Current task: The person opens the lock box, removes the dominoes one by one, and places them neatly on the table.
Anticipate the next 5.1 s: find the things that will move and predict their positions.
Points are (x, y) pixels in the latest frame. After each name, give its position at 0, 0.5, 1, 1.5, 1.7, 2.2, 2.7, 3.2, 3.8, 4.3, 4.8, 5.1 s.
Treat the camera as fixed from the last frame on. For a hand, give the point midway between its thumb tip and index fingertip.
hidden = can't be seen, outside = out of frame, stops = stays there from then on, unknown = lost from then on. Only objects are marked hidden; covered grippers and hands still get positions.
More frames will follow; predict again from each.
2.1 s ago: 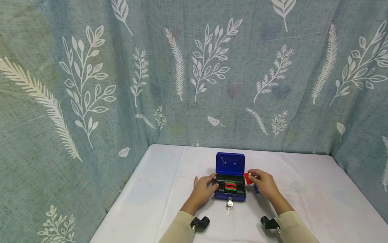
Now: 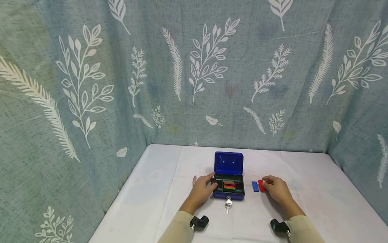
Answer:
right hand: (256, 182) (257, 182) (257, 183) (257, 185) (257, 184) (256, 184) (256, 183) (249, 179) (234, 176) (224, 175) (221, 176) (220, 179)

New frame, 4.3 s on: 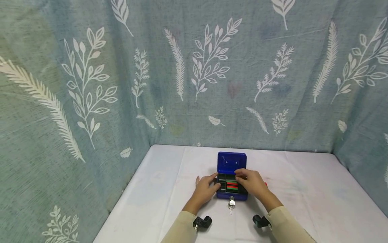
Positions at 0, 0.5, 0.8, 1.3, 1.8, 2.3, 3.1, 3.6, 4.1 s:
right hand: (227, 175) (224, 176) (223, 179) (222, 182) (221, 181) (221, 180) (221, 180) (222, 178) (224, 174)

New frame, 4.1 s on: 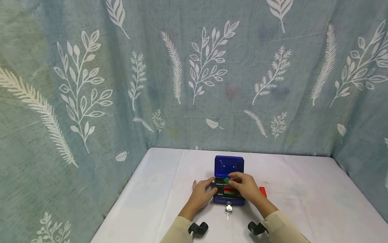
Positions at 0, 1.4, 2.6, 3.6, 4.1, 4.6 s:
green domino: (227, 180) (253, 185) (269, 191) stops
right hand: (221, 178) (246, 181) (262, 187) stops

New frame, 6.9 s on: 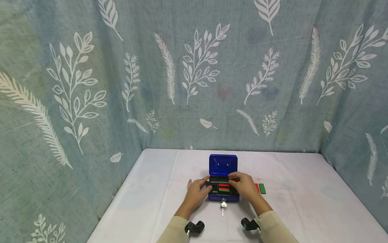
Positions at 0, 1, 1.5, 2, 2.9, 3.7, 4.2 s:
red domino: (224, 186) (221, 185) (221, 185) (222, 185) (229, 181) (231, 181) (234, 181)
right hand: (221, 178) (214, 182) (214, 183) (215, 183) (222, 178) (224, 178) (228, 177)

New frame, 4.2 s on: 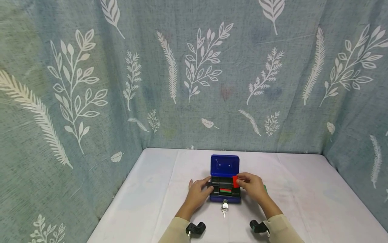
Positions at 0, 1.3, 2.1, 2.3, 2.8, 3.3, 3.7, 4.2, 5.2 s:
red domino: (236, 182) (252, 186) (263, 189) (265, 189) (269, 189) stops
right hand: (229, 178) (246, 182) (257, 185) (259, 185) (263, 185) stops

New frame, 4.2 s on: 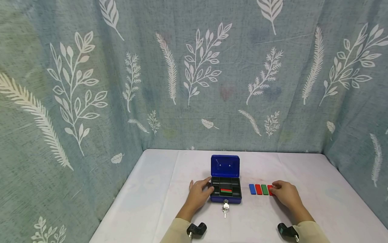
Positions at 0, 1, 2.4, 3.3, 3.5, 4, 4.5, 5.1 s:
right hand: (265, 187) (265, 185) (235, 180) (218, 189) (216, 189) (215, 189) (214, 191) (213, 192)

